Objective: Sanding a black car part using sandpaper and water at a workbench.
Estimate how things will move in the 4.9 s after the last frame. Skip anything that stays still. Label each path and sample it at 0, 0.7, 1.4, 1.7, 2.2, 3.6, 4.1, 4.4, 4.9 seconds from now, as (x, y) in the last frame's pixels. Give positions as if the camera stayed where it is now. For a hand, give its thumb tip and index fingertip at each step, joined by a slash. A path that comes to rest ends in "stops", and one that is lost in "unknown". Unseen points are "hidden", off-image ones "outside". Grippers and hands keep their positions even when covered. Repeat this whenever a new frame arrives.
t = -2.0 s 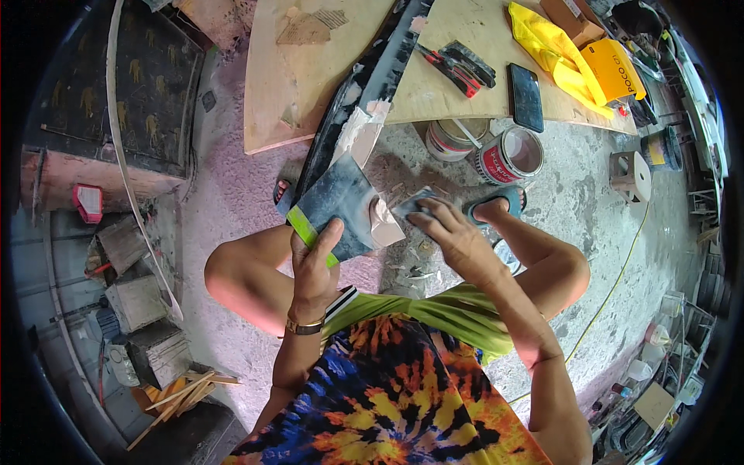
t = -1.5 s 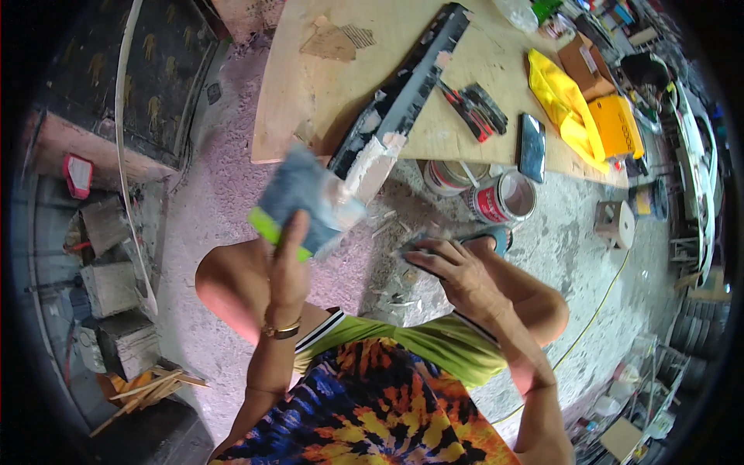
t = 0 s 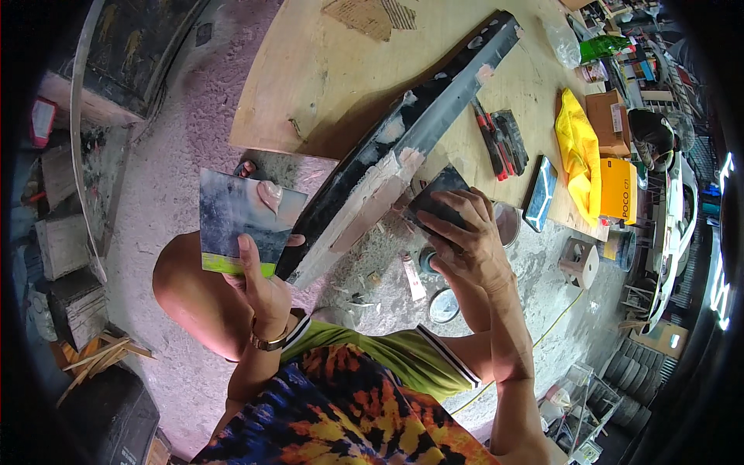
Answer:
wide metal putty scraper with green grip and blob of pink filler: (248, 223) (252, 220) (253, 208) (252, 208) (261, 202) (327, 303) (294, 303) (224, 228) (260, 199)
dark metal putty spreader with green grip: (439, 199) (421, 199) (377, 269) (374, 259) (370, 238) (414, 308) (391, 325) (400, 307) (355, 276)
left hand: (244, 235)/(238, 218) (247, 233)/(241, 212) (243, 231)/(245, 215) (247, 227)/(248, 216) (253, 227)/(254, 209) (325, 318)/(329, 297) (282, 318)/(277, 292) (210, 249)/(214, 236) (249, 219)/(254, 216)
right hand: (435, 239)/(421, 215) (418, 245)/(403, 222) (368, 305)/(356, 284) (368, 299)/(353, 279) (369, 280)/(351, 260) (401, 346)/(395, 318) (388, 359)/(372, 337) (428, 313)/(406, 286) (357, 299)/(366, 270)

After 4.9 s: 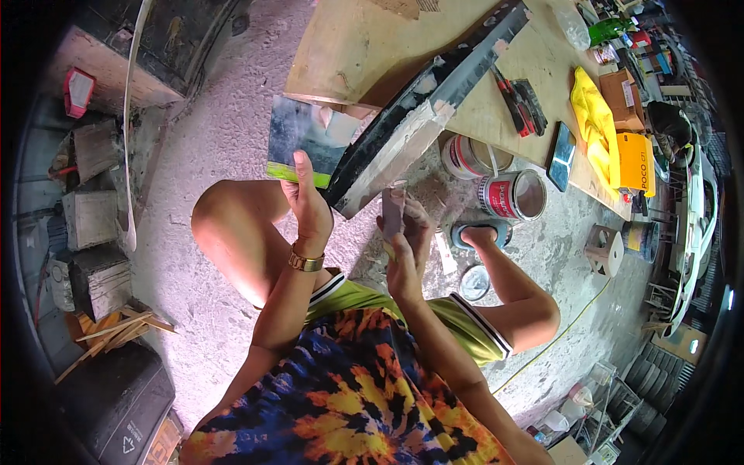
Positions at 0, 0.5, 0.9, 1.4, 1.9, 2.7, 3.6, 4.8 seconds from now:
wide metal putty scraper with green grip and blob of pink filler: (309, 141) (310, 142) (313, 143) (315, 142) (311, 146) (288, 139) (277, 168) (318, 139)
dark metal putty spreader with green grip: (394, 213) (389, 221) (430, 206) (412, 215) (421, 229) (404, 245) (428, 210) (425, 257)
left hand: (298, 155)/(301, 158) (303, 156)/(311, 156) (306, 158)/(314, 151) (309, 157)/(318, 150) (303, 159)/(307, 147) (285, 151)/(284, 142) (273, 185)/(263, 155) (313, 156)/(301, 140)
right hand: (396, 235)/(404, 208) (372, 238)/(390, 216) (412, 229)/(413, 196) (392, 237)/(395, 205) (440, 238)/(427, 210) (427, 254)/(411, 228) (441, 239)/(418, 213) (426, 278)/(409, 232)

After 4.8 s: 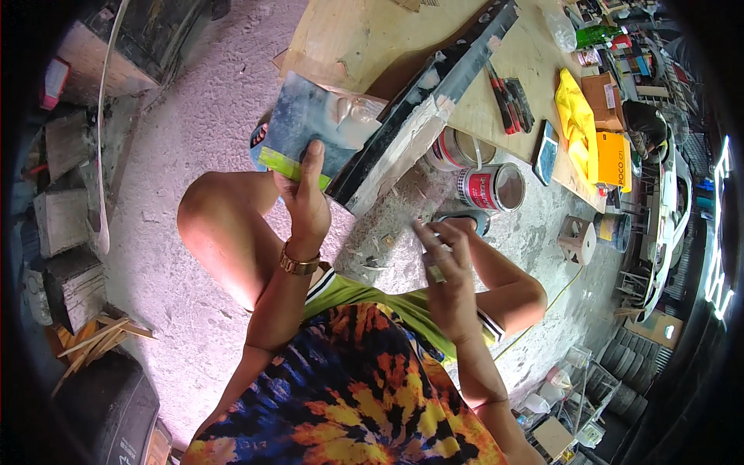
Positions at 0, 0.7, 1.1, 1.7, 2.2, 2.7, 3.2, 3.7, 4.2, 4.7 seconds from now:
wide metal putty scraper with green grip and blob of pink filler: (317, 129) (325, 187) (289, 135) (322, 128) (319, 126) (320, 128) (318, 127) (354, 153) (352, 163) (324, 139)
dark metal putty spreader with green grip: (429, 250) (439, 226) (450, 242) (413, 216) (404, 192) (424, 203) (413, 213) (439, 195) (449, 191) (420, 207)
left hand: (313, 148)/(298, 130) (316, 205)/(310, 174) (285, 153)/(280, 142) (322, 139)/(317, 126) (324, 137)/(322, 119) (321, 138)/(326, 125) (322, 135)/(330, 122) (349, 168)/(344, 137) (349, 173)/(344, 141) (320, 153)/(314, 138)
right hand: (427, 270)/(415, 226) (451, 262)/(426, 233) (457, 259)/(446, 226) (403, 247)/(401, 214) (406, 229)/(390, 203) (410, 231)/(405, 203) (396, 239)/(393, 210) (439, 240)/(439, 200) (441, 233)/(428, 206) (399, 232)/(404, 206)

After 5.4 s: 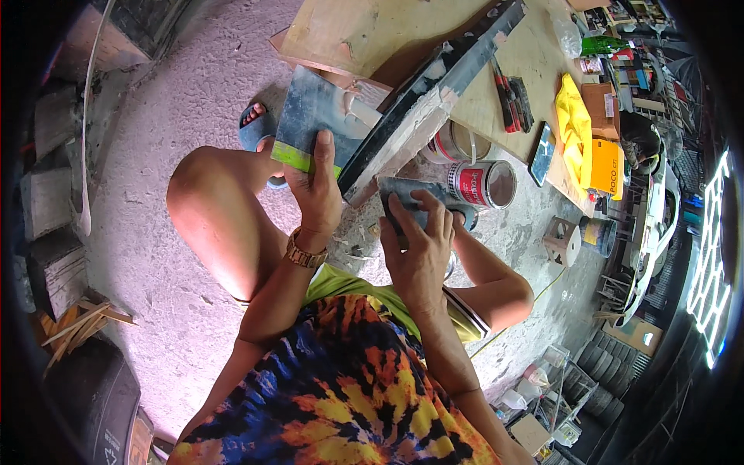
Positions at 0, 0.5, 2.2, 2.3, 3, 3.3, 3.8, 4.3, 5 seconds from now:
wide metal putty scraper with green grip and blob of pink filler: (324, 121) (320, 121) (368, 173) (368, 172) (318, 122) (319, 127) (317, 123) (318, 124) (304, 128)
dark metal putty spreader with green grip: (410, 206) (399, 222) (459, 210) (457, 208) (394, 217) (426, 204) (392, 227) (405, 232) (387, 227)
left hand: (322, 138)/(312, 121) (319, 137)/(311, 121) (370, 190)/(375, 163) (369, 190)/(374, 164) (315, 138)/(309, 122) (313, 142)/(306, 124) (317, 139)/(311, 123) (315, 135)/(306, 121) (298, 142)/(291, 128)
right hand: (388, 225)/(396, 199) (382, 247)/(388, 218) (444, 247)/(448, 218) (439, 247)/(442, 218) (373, 245)/(377, 218) (402, 226)/(409, 197) (371, 250)/(375, 224) (397, 253)/(401, 220) (399, 241)/(390, 217)

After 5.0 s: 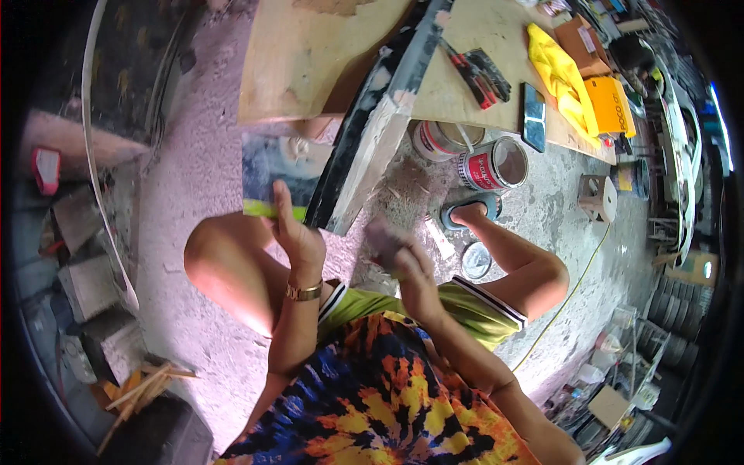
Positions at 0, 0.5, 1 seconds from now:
dark metal putty spreader with green grip: (385, 243) (396, 183) (404, 206)
right hand: (399, 253)/(386, 233) (390, 197)/(391, 172) (417, 209)/(405, 190)

